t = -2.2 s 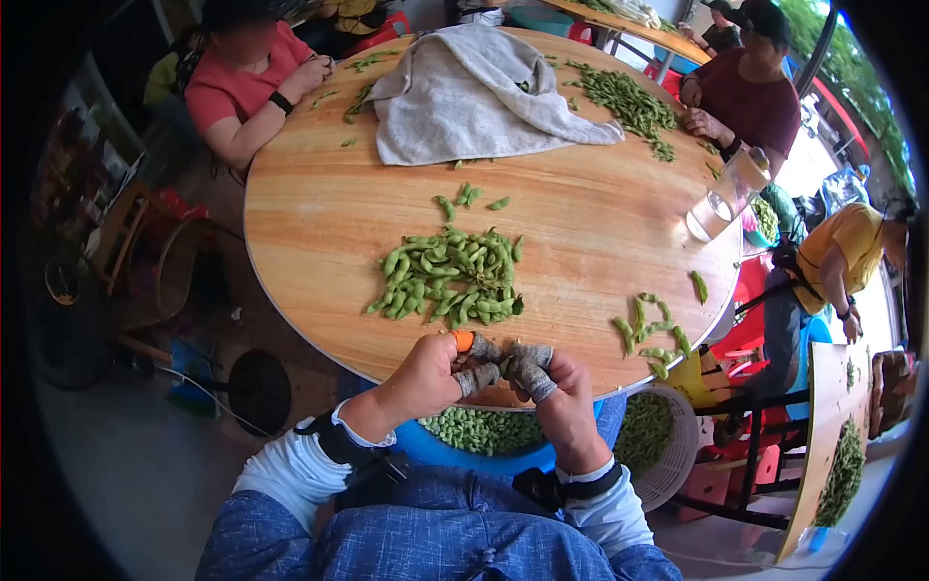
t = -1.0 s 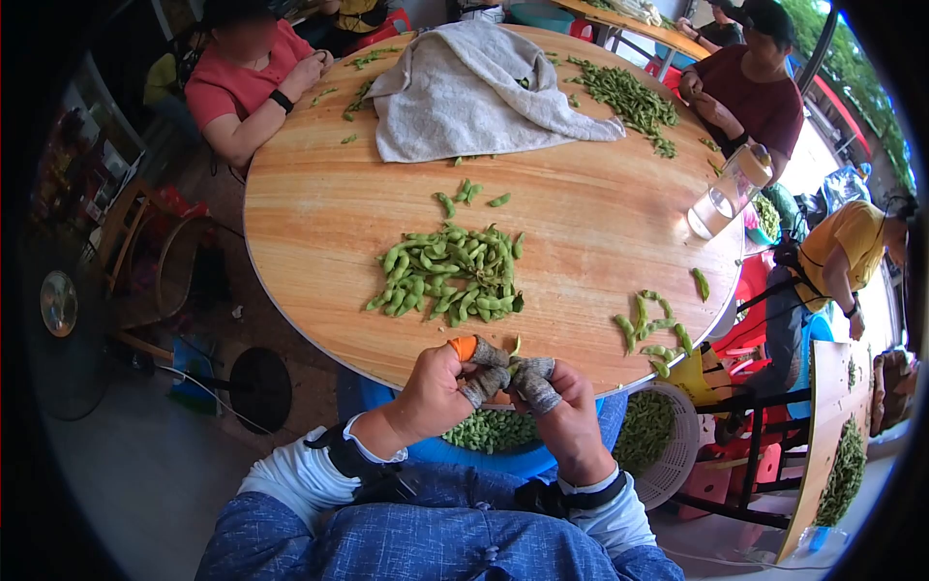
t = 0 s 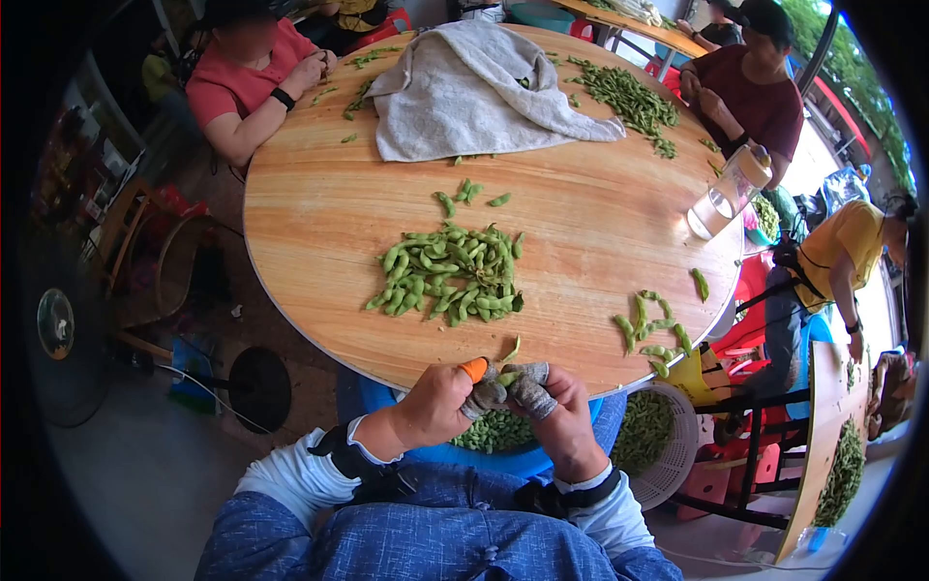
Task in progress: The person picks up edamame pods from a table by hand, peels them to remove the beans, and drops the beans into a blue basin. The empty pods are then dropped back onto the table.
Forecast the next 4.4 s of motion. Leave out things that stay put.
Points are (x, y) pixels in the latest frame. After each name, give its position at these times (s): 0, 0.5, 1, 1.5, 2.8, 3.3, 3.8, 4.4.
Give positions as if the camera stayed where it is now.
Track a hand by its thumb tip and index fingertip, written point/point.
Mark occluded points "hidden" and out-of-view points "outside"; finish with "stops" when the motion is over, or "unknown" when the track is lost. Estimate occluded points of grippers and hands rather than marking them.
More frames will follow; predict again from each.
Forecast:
green edamame pod: (507, 379) (504, 387) (487, 388) (610, 358) stops
thin edamame pod: (512, 350) (512, 350) (512, 350) (512, 350) (493, 377) (505, 387) (508, 381) (510, 372)
left hand: (494, 394)/(497, 380) (505, 401)/(496, 394) (478, 391)/(492, 378) (505, 373)/(495, 350) (483, 373)/(486, 389) (494, 388)/(495, 403) (493, 390)/(488, 400) (495, 387)/(490, 387)
right hand: (521, 385)/(509, 379) (513, 400)/(506, 392) (508, 411)/(509, 403) (630, 359)/(636, 346) (523, 392)/(528, 364) (520, 388)/(509, 376) (518, 394)/(508, 390) (511, 383)/(504, 381)

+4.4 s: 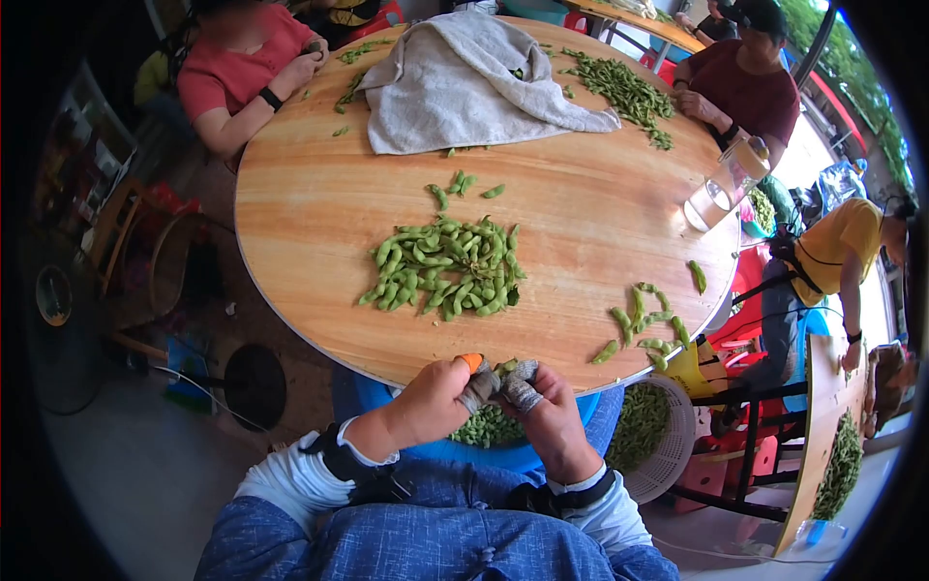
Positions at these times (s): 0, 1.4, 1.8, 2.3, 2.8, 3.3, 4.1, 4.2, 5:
thin edamame pod: (507, 367) hidden (595, 333) stops
green edamame pod: hidden hidden (501, 347) (506, 375) (508, 383) (512, 378) (509, 380) stops
left hand: (492, 383)/(487, 383) (490, 317)/(476, 303) (498, 357)/(497, 354) (499, 381)/(495, 384) (498, 389)/(499, 389) (507, 386)/(503, 380) (498, 391)/(496, 406) (505, 408)/(503, 407) (489, 392)/(490, 401)
right hand: (508, 378)/(501, 376) (581, 365)/(586, 343) (518, 364)/(510, 350) (525, 376)/(512, 374) (528, 386)/(514, 382) (526, 376)/(518, 373) (522, 390)/(509, 381) (520, 390)/(511, 385) (511, 396)/(501, 385)

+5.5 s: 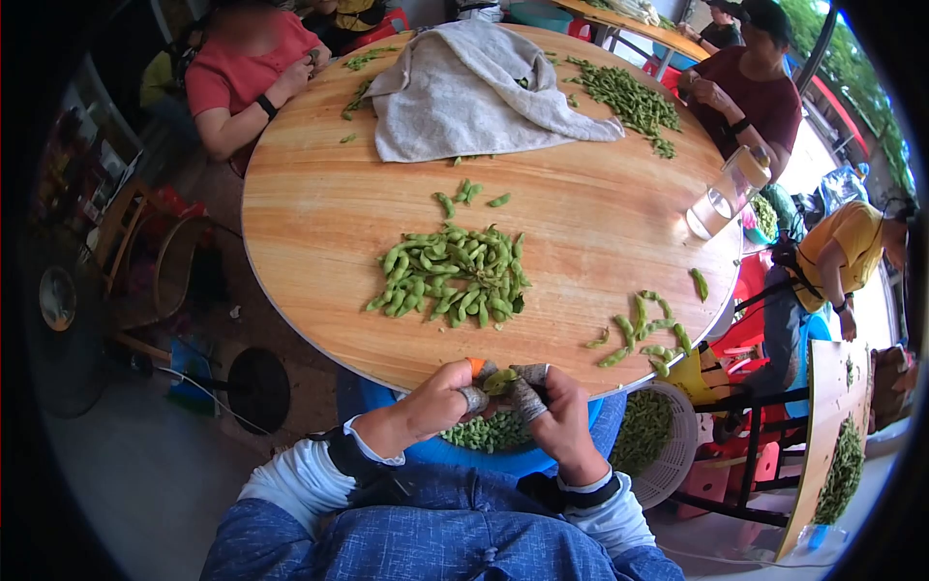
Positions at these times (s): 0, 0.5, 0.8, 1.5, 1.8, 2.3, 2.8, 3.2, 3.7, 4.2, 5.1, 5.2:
green edamame pod: (499, 379) (495, 382) (486, 383) (493, 396) (496, 391) (509, 390) (600, 338) hidden hidden hidden hidden hidden
green edamame pod: hidden hidden hidden hidden hidden hidden hidden hidden (499, 380) (516, 385) stops
left hand: (495, 388)/(507, 389) (491, 395)/(500, 384) (494, 393)/(498, 381) (494, 407)/(491, 389) (493, 403)/(492, 381) (505, 402)/(515, 374) (480, 348)/(479, 330) (481, 352)/(475, 348) (484, 377)/(482, 364) (504, 391)/(503, 385) (509, 393)/(508, 394) (509, 395)/(510, 393)
right hand: (513, 390)/(510, 382) (507, 399)/(501, 389) (511, 403)/(504, 393) (509, 410)/(505, 392) (510, 409)/(509, 395) (525, 412)/(522, 392) (598, 358)/(606, 330) (624, 365)/(626, 354) (539, 384)/(544, 358) (532, 394)/(525, 374) (532, 392)/(525, 388) (534, 394)/(524, 390)

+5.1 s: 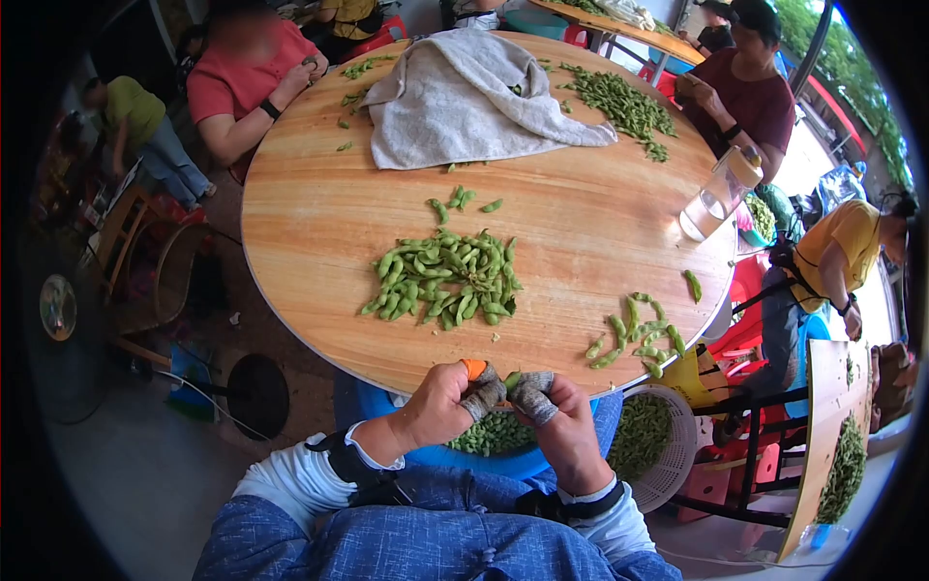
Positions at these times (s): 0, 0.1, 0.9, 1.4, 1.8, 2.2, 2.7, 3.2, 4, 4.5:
green edamame pod: (511, 381) (510, 381) (507, 385) (495, 392) (594, 354) hidden hidden hidden hidden hidden
green edamame pod: hidden hidden hidden hidden hidden hidden (508, 371) (514, 377) (506, 383) (486, 387)
left hand: (499, 392)/(498, 393) (499, 394)/(500, 392) (479, 407)/(484, 388) (483, 394)/(486, 402) (476, 369)/(481, 363) (477, 315)/(481, 310) (495, 371)/(495, 384) (501, 379)/(504, 387) (477, 402)/(489, 387) (477, 398)/(481, 398)
right hand: (521, 391)/(515, 387) (523, 393)/(514, 389) (515, 394)/(508, 386) (504, 408)/(502, 402) (599, 360)/(600, 349) (588, 372)/(587, 357) (521, 382)/(510, 374) (529, 391)/(515, 386) (513, 394)/(508, 386) (497, 411)/(493, 400)

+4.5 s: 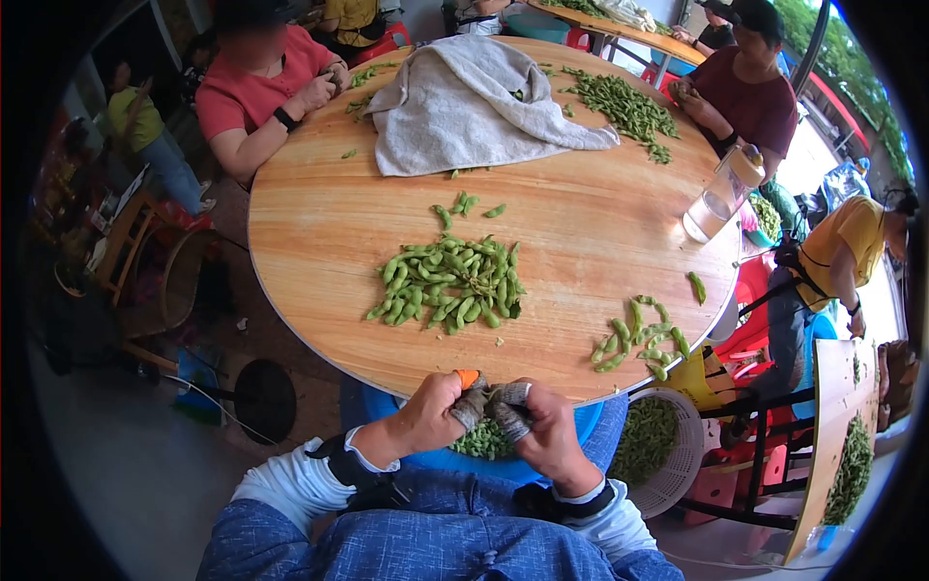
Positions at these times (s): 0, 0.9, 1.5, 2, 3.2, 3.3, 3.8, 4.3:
green edamame pod: (489, 391) (568, 339) stops
green edamame pod: hidden (458, 344) (509, 371) (513, 374) (512, 393) (512, 394) (497, 394) (485, 389)
left hand: (480, 401)/(484, 401) (488, 347)/(479, 334) (494, 376)/(497, 362) (497, 380)/(500, 365) (500, 412)/(505, 393) (493, 410)/(498, 391) (486, 410)/(489, 395) (481, 405)/(483, 397)
right hand: (499, 414)/(496, 404) (525, 388)/(523, 366) (522, 383)/(509, 375) (521, 387)/(508, 377) (518, 405)/(513, 393) (515, 405)/(512, 391) (503, 408)/(499, 391) (494, 406)/(490, 395)

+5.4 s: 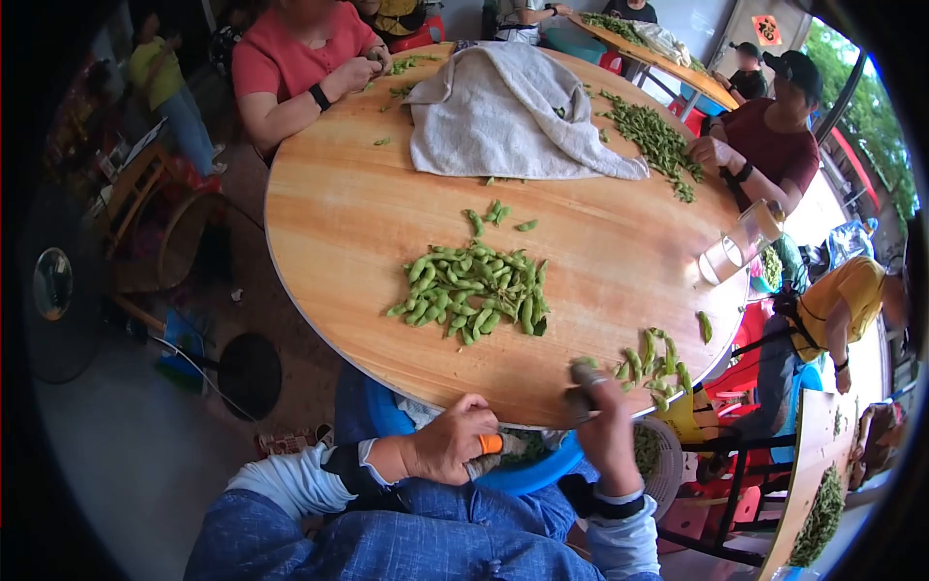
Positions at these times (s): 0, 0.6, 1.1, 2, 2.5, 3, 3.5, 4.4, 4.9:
edamame stem sprig: hidden hidden (469, 239) (550, 364) (549, 370) (545, 365) (544, 371) (544, 365) (597, 351)
plump edamame pod: hidden hidden hidden (515, 380) (519, 392) (515, 377) (504, 385) (485, 368) (480, 392)
left hand: (494, 460)/(500, 449) (479, 293)/(488, 284) (468, 244)/(471, 240) (514, 367)/(520, 379) (508, 386)/(516, 393) (538, 392)/(543, 362) (508, 410)/(510, 388) (499, 372)/(496, 354) (483, 396)/(482, 400)
right hand: (575, 393)/(578, 371) (648, 393)/(655, 380) (587, 395)/(589, 380) (587, 362)/(579, 350) (594, 366)/(586, 357) (580, 369)/(575, 358) (581, 369)/(575, 365) (581, 369)/(577, 365) (630, 351)/(624, 345)

